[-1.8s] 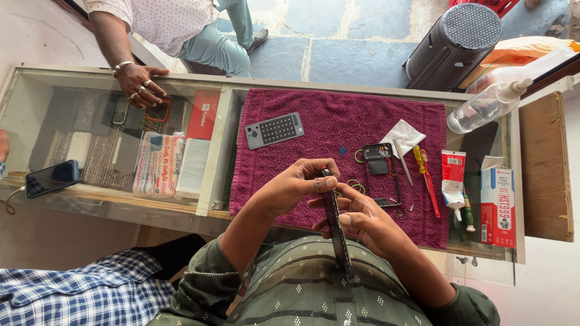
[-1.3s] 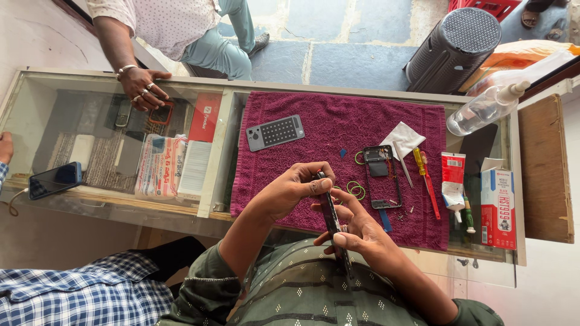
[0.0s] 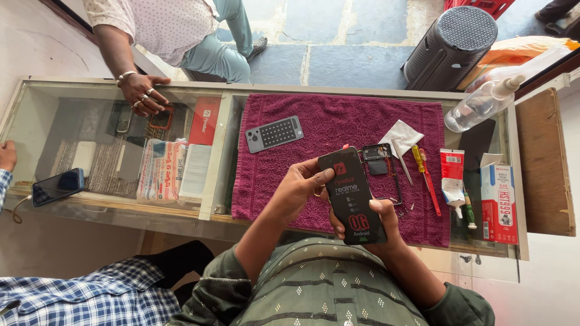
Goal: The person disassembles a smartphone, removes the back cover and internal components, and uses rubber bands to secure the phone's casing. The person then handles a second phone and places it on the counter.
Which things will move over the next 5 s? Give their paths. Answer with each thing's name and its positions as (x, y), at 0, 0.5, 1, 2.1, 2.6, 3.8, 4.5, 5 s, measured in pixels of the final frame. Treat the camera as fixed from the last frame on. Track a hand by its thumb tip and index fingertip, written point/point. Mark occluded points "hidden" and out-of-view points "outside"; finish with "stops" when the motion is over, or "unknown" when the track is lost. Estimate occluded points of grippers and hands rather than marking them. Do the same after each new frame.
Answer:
black smartphone with printed screen film: (351, 197) (338, 190) (334, 188) (307, 189) (301, 190) (318, 215) (321, 183) (336, 180)
green rubber band: hidden hidden hidden (357, 191) (354, 186) (354, 172) (360, 159) (343, 170)
left hand: (331, 171)/(339, 166) (322, 165)/(329, 160) (325, 165)/(328, 162) (305, 165)/(307, 160) (300, 164)/(307, 154) (330, 202)/(341, 200) (321, 155)/(328, 150) (339, 179)/(337, 175)
right hand: (374, 200)/(330, 196) (353, 198)/(337, 167) (349, 176)/(344, 171) (358, 181)/(361, 176) (359, 184)/(363, 183) (368, 148)/(364, 162) (429, 175)/(416, 147) (342, 181)/(339, 170)

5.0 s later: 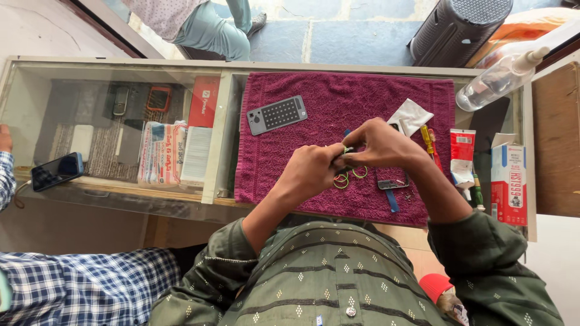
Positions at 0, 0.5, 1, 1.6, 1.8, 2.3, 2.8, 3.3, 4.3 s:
black smartphone with printed screen film: (339, 161) (325, 170) (319, 151) (322, 150) (322, 153) (328, 190) (304, 170) (325, 175) (325, 163)
green rubber band: (347, 150) (329, 139) (307, 122) (290, 127) (291, 133) (298, 203) (294, 198) (313, 205) (313, 193)
green rubber band: (360, 171) (360, 171) hidden hidden hidden hidden (361, 167) (352, 154) (349, 140)
left hand: (342, 160)/(340, 156) (327, 145)/(326, 135) (308, 128)/(307, 116) (293, 131)/(295, 126) (292, 138)/(290, 130) (332, 194)/(339, 180) (304, 156)/(309, 154) (326, 161)/(329, 138) (329, 141)/(334, 140)
right hand: (346, 162)/(342, 151) (369, 140)/(358, 133) (334, 169)/(333, 164) (341, 167)/(344, 160) (348, 167)/(349, 163) (342, 181)/(344, 183) (357, 176)/(364, 172) (352, 157)/(350, 157) (386, 166)/(370, 148)

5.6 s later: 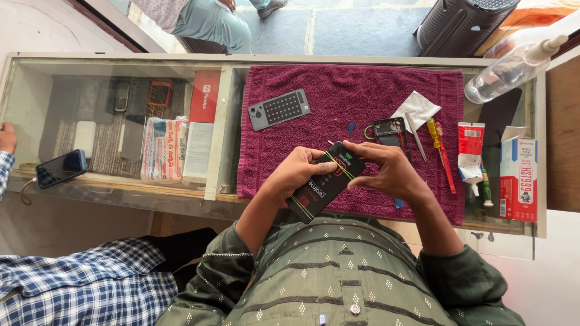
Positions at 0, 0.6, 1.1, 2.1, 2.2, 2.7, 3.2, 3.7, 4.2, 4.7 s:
black smartphone with printed screen film: (324, 182) (327, 193) (326, 183) (294, 161) (296, 161) (307, 161) (317, 169) (334, 149) (345, 152) (339, 177)
green rubber band: (302, 207) (302, 213) (298, 200) (290, 192) (292, 191) (301, 194) (302, 201) (319, 183) hidden hidden
green rubber band: (339, 165) (349, 182) (346, 173) (298, 138) (299, 138) (312, 138) (325, 147) (344, 125) (361, 145) (359, 156)
yellow rubber band: hidden hidden hidden (342, 170) (340, 169) (333, 147) (346, 159) (352, 151) (365, 130) (337, 177)
left hand: (334, 166)/(338, 166) (341, 180)/(330, 142) (322, 184)/(329, 181) (292, 163)/(297, 157) (294, 163)/(298, 157) (305, 161)/(311, 155) (309, 171)/(320, 170) (329, 150)/(334, 147) (330, 162)/(330, 159) (333, 186)/(337, 174)
right hand: (348, 188)/(342, 141) (333, 169)/(329, 165) (335, 158)/(333, 153) (341, 165)/(344, 163) (336, 166)/(336, 162) (332, 154)/(331, 155) (360, 148)/(361, 163) (381, 176)/(362, 169) (360, 150)/(343, 128) (343, 185)/(337, 173)

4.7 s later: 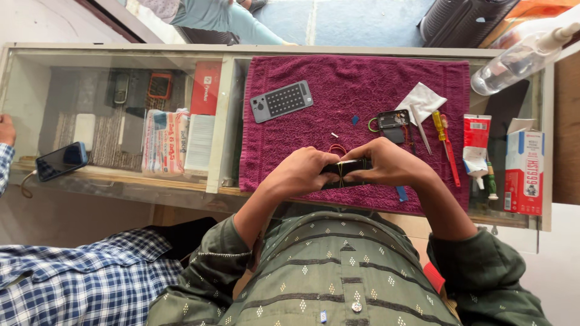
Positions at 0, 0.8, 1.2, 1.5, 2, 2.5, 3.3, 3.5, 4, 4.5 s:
black smartphone with printed screen film: (343, 172) (347, 142) (327, 145) (318, 151) (312, 167) (314, 161) (293, 180) (290, 186) (318, 194) (357, 208)
green rubber band: hidden (327, 118) (312, 119) (305, 120) (317, 137) (321, 128) (310, 152) (307, 158) (335, 159) (374, 176)
green rubber band: (364, 151) (360, 166) (346, 170) (328, 174) (306, 196) (303, 190) (275, 206) (272, 211) (302, 222) (339, 238)
yellow rubber band: (341, 172) (349, 146) (328, 150) (319, 151) (310, 172) (310, 165) (291, 184) (289, 191) (318, 197) (355, 212)
left hand: (337, 181)/(341, 169) (304, 131)/(297, 112) (341, 155)/(326, 133) (322, 158)/(323, 132) (293, 174)/(343, 155) (288, 167)/(347, 152) (269, 175)/(312, 187) (267, 181)/(312, 192) (296, 189)/(343, 199) (326, 201)/(399, 215)
right hand: (346, 180)/(340, 168) (360, 152)/(356, 147) (334, 168)/(334, 149) (330, 184)/(344, 141) (364, 250)/(388, 189) (360, 231)/(386, 174) (308, 150)/(314, 138) (304, 158)/(309, 142) (333, 158)/(335, 148) (366, 170)/(368, 157)

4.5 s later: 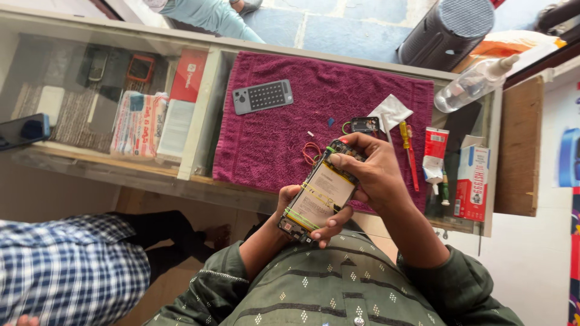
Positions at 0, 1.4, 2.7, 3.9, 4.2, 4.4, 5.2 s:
black smartphone with printed screen film: (322, 193) (292, 193) (304, 182) (304, 184) (307, 171) (307, 165) (314, 166)
green rubber band: (340, 164) (316, 164) (327, 151) (327, 154) (310, 138) (308, 137) (315, 140)
green rubber band: (302, 220) (277, 228) (285, 211) (285, 207) (305, 198) (308, 190) (319, 193)
yellow rubber band: (320, 197) (290, 201) (301, 187) (302, 186) (307, 173) (306, 170) (316, 170)
left hand: (293, 183)/(359, 201) (261, 183)/(330, 208) (273, 171)/(342, 193) (281, 173)/(340, 189) (310, 179)/(316, 161) (320, 177)/(309, 154) (303, 169)/(308, 158)
right hand: (333, 158)/(336, 147) (336, 158)/(329, 153) (336, 166)/(335, 145) (334, 168)/(332, 152) (331, 165)/(328, 153) (320, 174)/(318, 166) (331, 172)/(327, 164)

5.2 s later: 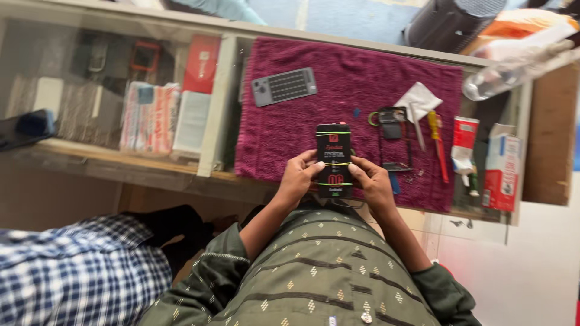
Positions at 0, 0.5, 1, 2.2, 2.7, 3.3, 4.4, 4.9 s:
black smartphone with printed screen film: (333, 160) (308, 146) (295, 148) stops
green rubber band: (333, 133) (309, 120) (297, 122) stops
green rubber band: (334, 185) (309, 169) (294, 168) hidden (290, 165) stops
yellow rubber band: (334, 164) (310, 150) (297, 150) (291, 147) stops
red rubber bands: (334, 148) (334, 148) (333, 149) (320, 151) (349, 158) (327, 144) hidden hidden
small bunch of green rubber bands: (343, 160) (343, 160) (343, 160) (343, 160) (343, 160) (348, 163) (335, 156) (227, 116)
green rubber band: (373, 119) (373, 119) (373, 119) (370, 116) (387, 139) (354, 162) (338, 154) (227, 116)
left hand: (322, 164)/(326, 152) (298, 149)/(300, 137) (287, 147)/(291, 137) (323, 157)/(321, 156) (347, 164)/(349, 160) (322, 145)/(323, 142) (326, 158)/(321, 147) (228, 124)/(228, 110)
right hand: (351, 165)/(346, 156) (349, 167)/(349, 159) (336, 153)/(346, 144) (366, 123)/(371, 120) (383, 145)/(387, 144) (347, 174)/(350, 166) (332, 167)/(335, 158) (327, 187)/(327, 182)

